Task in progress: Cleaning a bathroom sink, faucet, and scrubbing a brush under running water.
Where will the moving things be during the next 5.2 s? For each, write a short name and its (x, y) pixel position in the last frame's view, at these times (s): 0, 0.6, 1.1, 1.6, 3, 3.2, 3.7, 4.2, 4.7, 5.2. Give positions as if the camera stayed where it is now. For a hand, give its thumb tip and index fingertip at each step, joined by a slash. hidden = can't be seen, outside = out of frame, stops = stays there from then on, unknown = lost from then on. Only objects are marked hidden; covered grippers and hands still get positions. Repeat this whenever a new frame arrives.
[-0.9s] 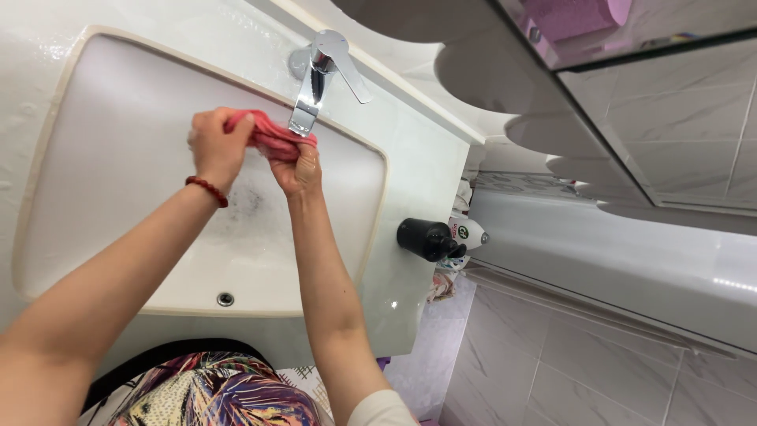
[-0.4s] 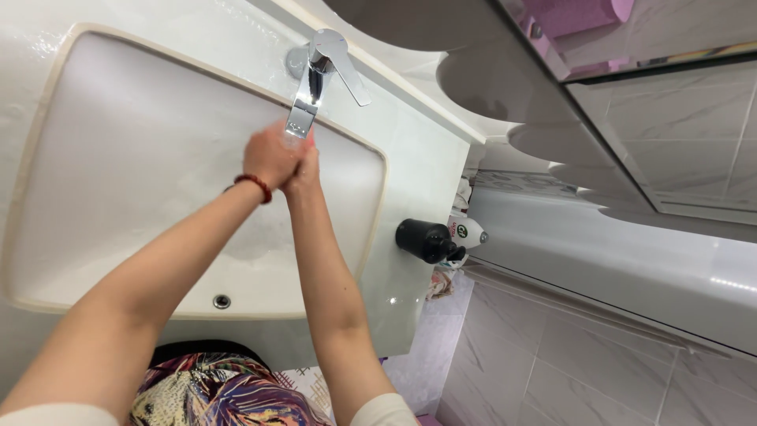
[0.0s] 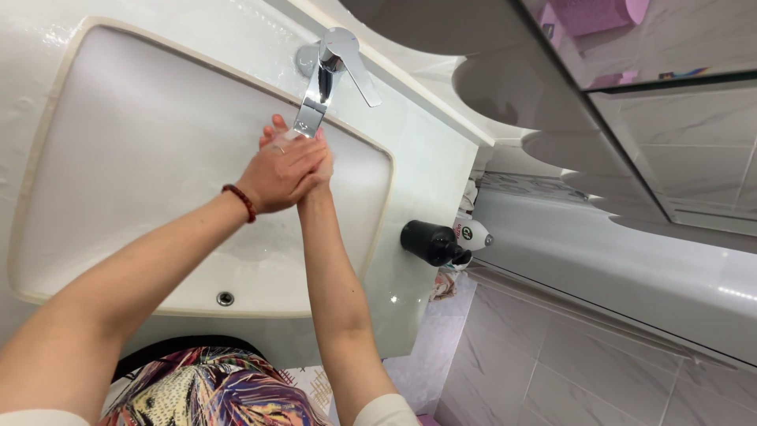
red cloth: (289, 145) (261, 154) (211, 143) (252, 164) (314, 157) (293, 147) (280, 203) (375, 110) (365, 57) (267, 187)
left hand: (313, 170)/(323, 151) (263, 84)/(265, 114) (185, 74)/(193, 111) (261, 115)/(256, 135) (292, 152)/(300, 144) (294, 136)/(298, 124) (251, 220)/(275, 202) (358, 103)/(351, 107) (360, 54)/(332, 66) (247, 198)/(269, 167)
right hand: (324, 126)/(296, 120) (278, 122)/(260, 139) (299, 112)/(295, 119) (282, 93)/(268, 109) (338, 142)/(330, 154) (329, 168)/(314, 165) (319, 166)/(293, 162) (442, 86)/(429, 115) (406, 18)/(402, 24) (332, 131)/(314, 167)

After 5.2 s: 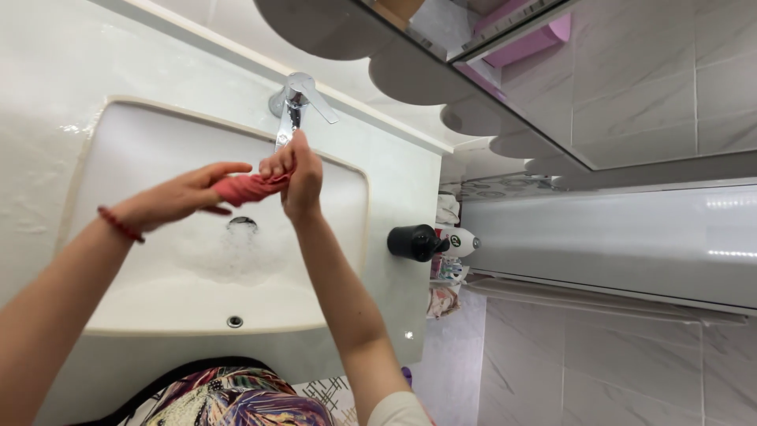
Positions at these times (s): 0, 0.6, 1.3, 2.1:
red cloth: (251, 187) (229, 205) (247, 271) (265, 339)
chrome faucet lever: (316, 101) (320, 101) (303, 113) (303, 113)
left hand: (235, 200)/(253, 177) (203, 218)/(225, 194) (212, 295)/(241, 273) (238, 355)/(231, 318)
right hand: (298, 133)/(288, 166) (320, 131)/(325, 115) (277, 213)/(257, 216) (290, 308)/(266, 309)

